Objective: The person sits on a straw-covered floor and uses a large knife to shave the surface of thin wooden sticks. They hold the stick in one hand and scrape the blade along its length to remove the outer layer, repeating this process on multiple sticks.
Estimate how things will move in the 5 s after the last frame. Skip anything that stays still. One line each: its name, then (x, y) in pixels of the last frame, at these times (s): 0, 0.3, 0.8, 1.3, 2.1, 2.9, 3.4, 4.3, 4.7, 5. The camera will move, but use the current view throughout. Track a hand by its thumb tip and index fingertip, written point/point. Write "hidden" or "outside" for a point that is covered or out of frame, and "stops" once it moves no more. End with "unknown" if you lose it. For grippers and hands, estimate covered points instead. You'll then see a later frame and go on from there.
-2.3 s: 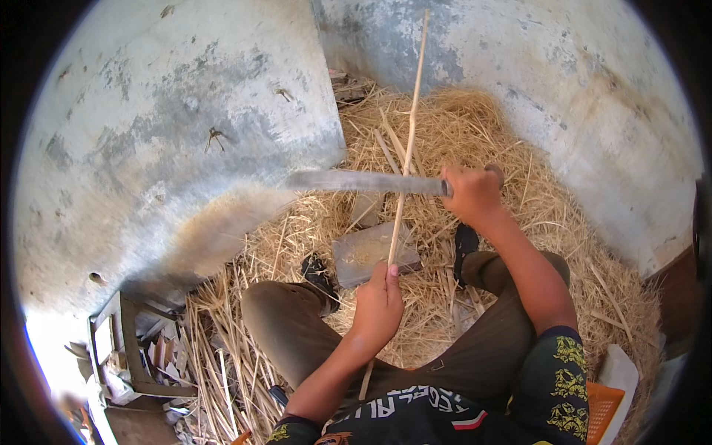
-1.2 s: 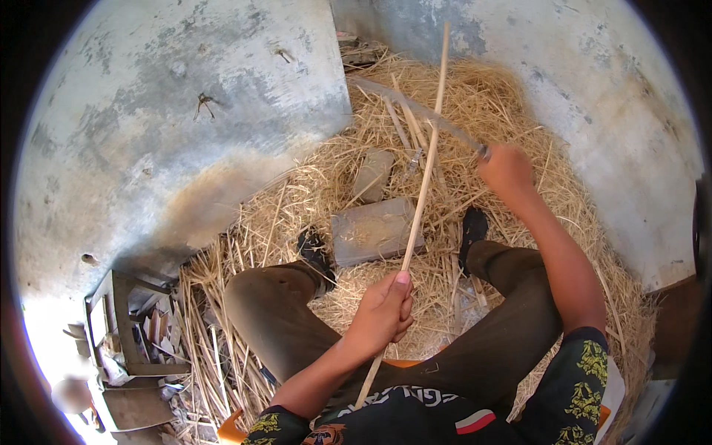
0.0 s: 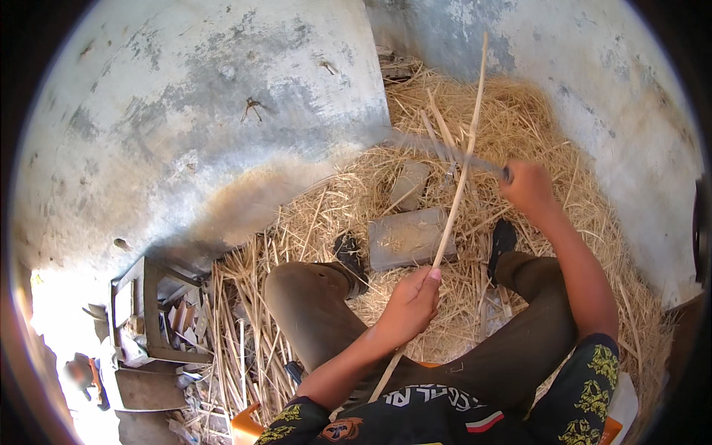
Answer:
large steel knife: (454, 156) (439, 181) (451, 185) (507, 113) (515, 129) (540, 91) (444, 170) (415, 218) (500, 93) (428, 190)
long thin wooden stick: (455, 208) (454, 200) (458, 207) (468, 223) (467, 221) (460, 233) (440, 213) (419, 201) (466, 223) (446, 207)
left hand: (438, 268)/(436, 290) (437, 271)/(432, 284) (433, 273)/(425, 283) (443, 276)/(436, 288) (418, 315)/(409, 325) (388, 363)/(381, 368) (398, 327)/(396, 336) (392, 323)/(392, 346) (410, 340)/(410, 364) (407, 325)/(407, 351)
right hand: (505, 175)/(510, 171) (505, 190)/(509, 184) (511, 174)/(517, 172) (538, 164)/(543, 162) (541, 159)/(548, 159) (549, 155)/(553, 165) (504, 192)/(503, 179) (479, 212)/(481, 200) (524, 151)/(529, 158) (495, 195)/(502, 194)

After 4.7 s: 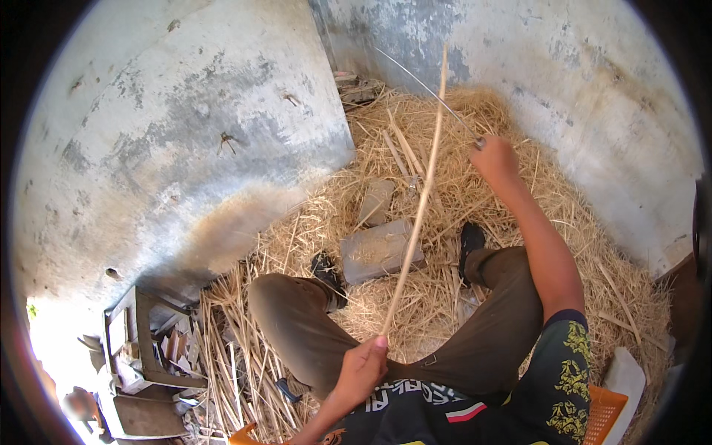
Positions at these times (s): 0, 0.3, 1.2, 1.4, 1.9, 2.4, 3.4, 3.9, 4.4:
large steel knife: (443, 105) (383, 201) (394, 197) (381, 208) (385, 254) (397, 192) (444, 112) (437, 123) (384, 163)
long thin wooden stick: (417, 226) (397, 213) (391, 230) (380, 224) (372, 218) (378, 225) (409, 219) (415, 228) (399, 193)
left hand: (378, 335)/(382, 359) (373, 322)/(377, 347) (365, 329)/(361, 346) (365, 326)/(361, 342) (357, 322)/(355, 339) (358, 324)/(358, 344) (371, 355)/(365, 375) (378, 354)/(375, 370) (392, 249)/(393, 269)
right hand: (471, 154)/(477, 160) (445, 198)/(453, 196) (449, 201)/(455, 194) (434, 215)/(441, 208) (430, 223)/(435, 215) (449, 198)/(451, 193) (480, 160)/(485, 160) (474, 168)/(480, 167) (438, 187)/(446, 183)

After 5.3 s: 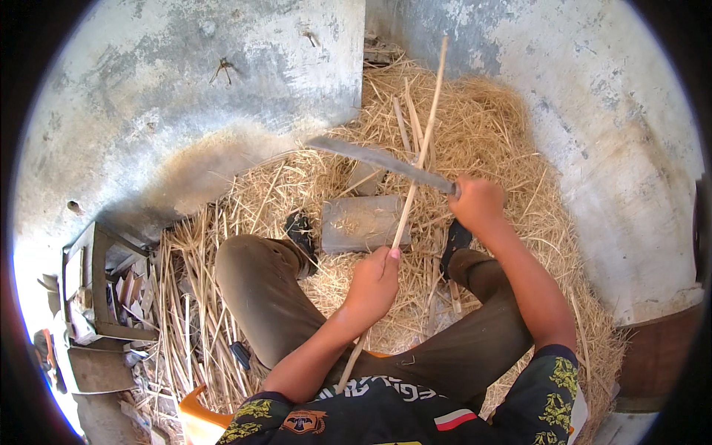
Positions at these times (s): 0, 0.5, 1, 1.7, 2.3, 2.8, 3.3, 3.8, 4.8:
large steel knife: (400, 168) (413, 155) (428, 144) (421, 159) (410, 165) (478, 111) (425, 149) (426, 149) (409, 197)
long thin wooden stick: (408, 204) (415, 207) (425, 208) (420, 182) (422, 190) (448, 206) (423, 204) stops
left hand: (395, 252)/(391, 272) (400, 255)/(395, 272) (406, 258)/(401, 278) (401, 255)/(398, 282) (401, 261)/(396, 280) (418, 275)/(408, 295) (400, 264)/(392, 267) (396, 261)/(385, 266) (398, 263)/(392, 271)
right hand: (453, 195)/(461, 194) (465, 190)/(472, 188) (478, 184)/(480, 182) (466, 182)/(474, 180) (469, 193)/(477, 188) (505, 164)/(509, 168) (470, 191)/(475, 190) (471, 188)/(479, 186) (465, 191)/(472, 189)

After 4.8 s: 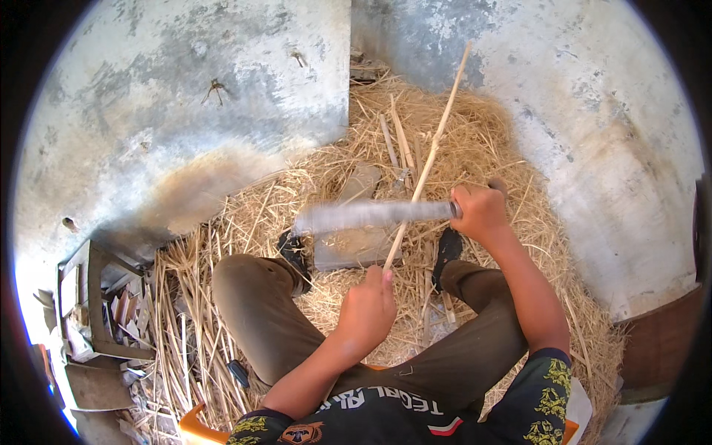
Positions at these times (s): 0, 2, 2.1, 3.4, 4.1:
large steel knife: (398, 212) (436, 145) (422, 162) (525, 159) (485, 140)
long thin wooden stick: (407, 218) (410, 213) (408, 214) (442, 248) (400, 229)
left hand: (390, 276)/(384, 284) (374, 311)/(364, 318) (362, 317)/(353, 324) (361, 359)/(357, 360) (394, 240)/(393, 260)
right hand: (452, 203)/(459, 201) (484, 178)/(489, 175) (479, 179)/(486, 175) (500, 162)/(491, 166) (475, 180)/(483, 201)

